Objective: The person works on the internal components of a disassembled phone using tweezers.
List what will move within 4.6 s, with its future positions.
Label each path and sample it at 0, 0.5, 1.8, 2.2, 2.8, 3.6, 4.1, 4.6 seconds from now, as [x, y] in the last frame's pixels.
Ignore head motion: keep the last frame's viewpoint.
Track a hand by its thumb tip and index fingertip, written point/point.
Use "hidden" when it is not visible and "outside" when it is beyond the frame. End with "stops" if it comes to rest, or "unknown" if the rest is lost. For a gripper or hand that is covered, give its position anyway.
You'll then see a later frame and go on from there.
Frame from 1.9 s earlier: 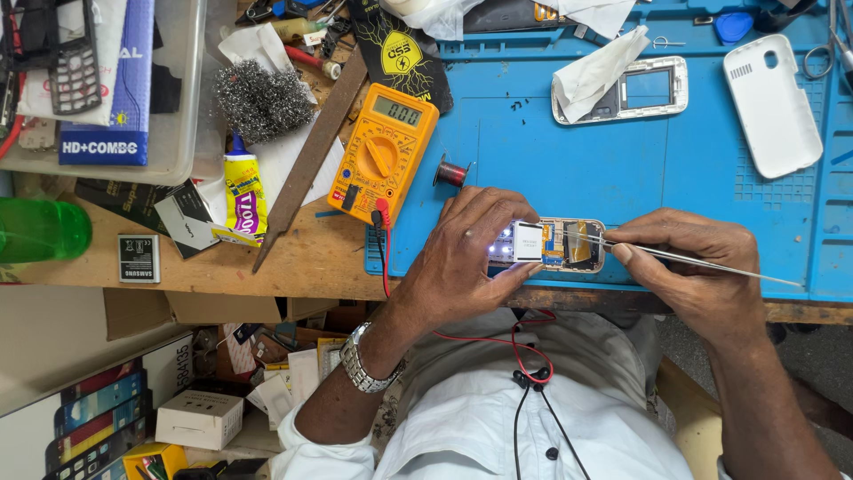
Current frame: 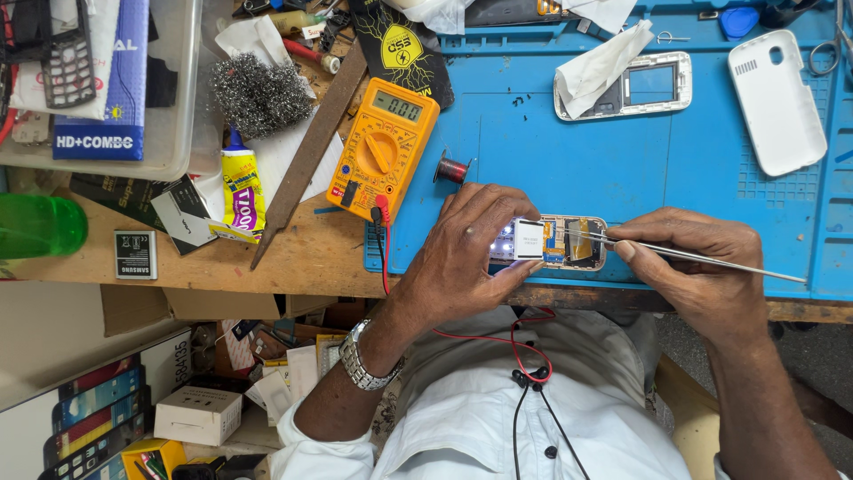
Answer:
left hand: [535, 268]/[531, 217] [536, 268]/[531, 218] [544, 268]/[546, 215] [549, 271]/[554, 217] [552, 274]/[555, 217] [532, 268]/[536, 215] stops

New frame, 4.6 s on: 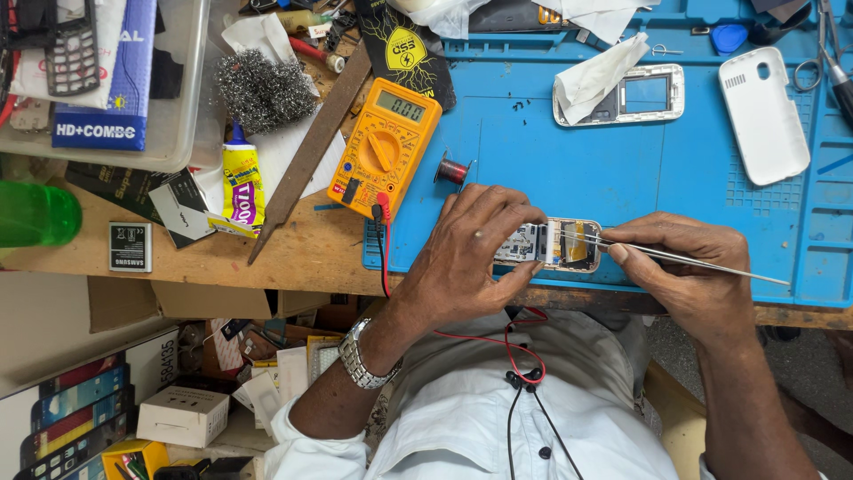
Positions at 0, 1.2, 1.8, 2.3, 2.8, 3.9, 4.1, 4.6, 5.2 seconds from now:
long metal tweezers: [676, 257] [680, 256] [682, 254] [691, 245] [684, 240] stops
left hand: [532, 268]/[539, 216] [491, 295]/[508, 256] [533, 280]/[540, 213] [532, 263]/[539, 205] [529, 264]/[532, 211] stops
right hand: [615, 252]/[611, 234] [611, 247]/[609, 228] [612, 246]/[609, 228] [635, 240]/[637, 224] [611, 235]/[615, 221] stops

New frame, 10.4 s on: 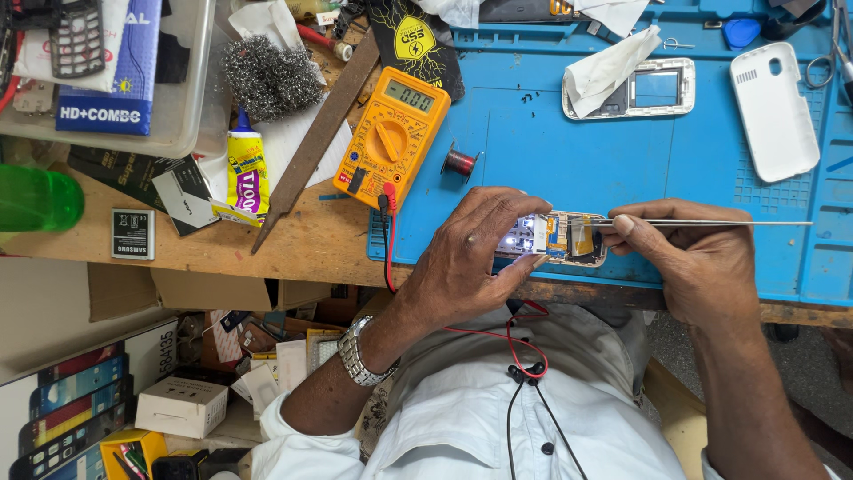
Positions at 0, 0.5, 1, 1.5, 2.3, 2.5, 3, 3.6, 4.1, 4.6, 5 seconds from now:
left hand: [540, 260]/[543, 208] [541, 259]/[543, 207] [540, 259]/[543, 206] [539, 259]/[545, 206] [521, 270]/[529, 234] [512, 282]/[528, 247] [515, 290]/[527, 249] [566, 268]/[582, 201] [544, 261]/[551, 203] stops

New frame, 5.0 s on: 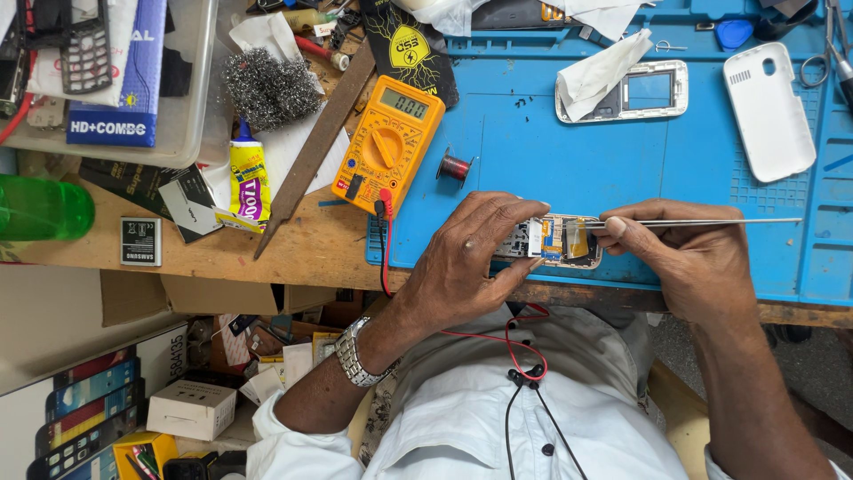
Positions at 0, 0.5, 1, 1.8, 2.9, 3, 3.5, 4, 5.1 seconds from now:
long metal tweezers: [690, 221] [690, 219] [690, 221] [691, 223] [692, 216] [691, 216] [696, 211] [691, 218] [698, 248]
left hand: [536, 261]/[541, 206] [535, 263]/[541, 208] [534, 264]/[540, 208] [535, 264]/[543, 209] [543, 267]/[560, 196] [542, 265]/[551, 206] [513, 291]/[524, 254] [509, 294]/[517, 254] [534, 260]/[542, 206]
right hand: [611, 227]/[608, 219] [612, 226]/[612, 216] [613, 226]/[611, 219] [613, 227]/[612, 218] [614, 222]/[612, 215] [613, 222]/[611, 214] [615, 219]/[616, 210] [612, 224]/[612, 214] [628, 245]/[632, 227]

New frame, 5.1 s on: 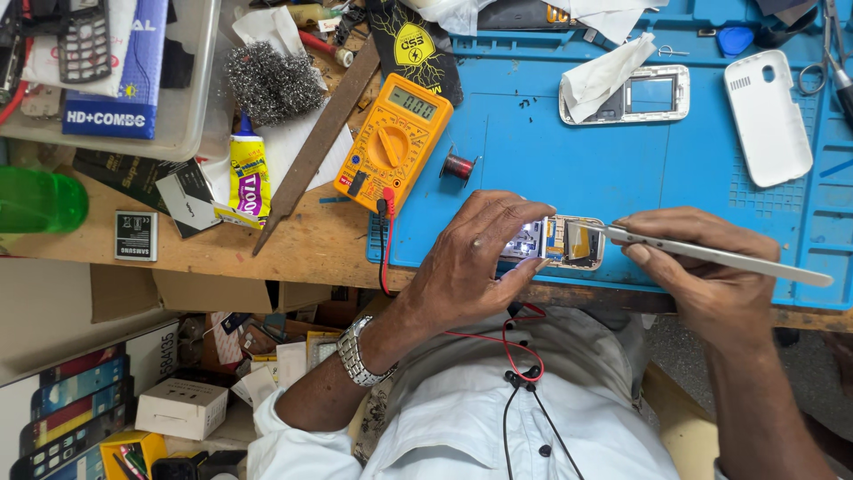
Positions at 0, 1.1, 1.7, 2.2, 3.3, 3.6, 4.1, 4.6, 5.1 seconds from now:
long metal tweezers: [702, 252] [681, 245] [683, 245] [681, 246] [681, 251] [680, 251] [678, 252] [678, 255] [679, 260]
right hand: [632, 248]/[636, 230] [616, 250]/[611, 228] [620, 250]/[614, 226] [618, 252]/[613, 228] [616, 254]/[612, 232] stops

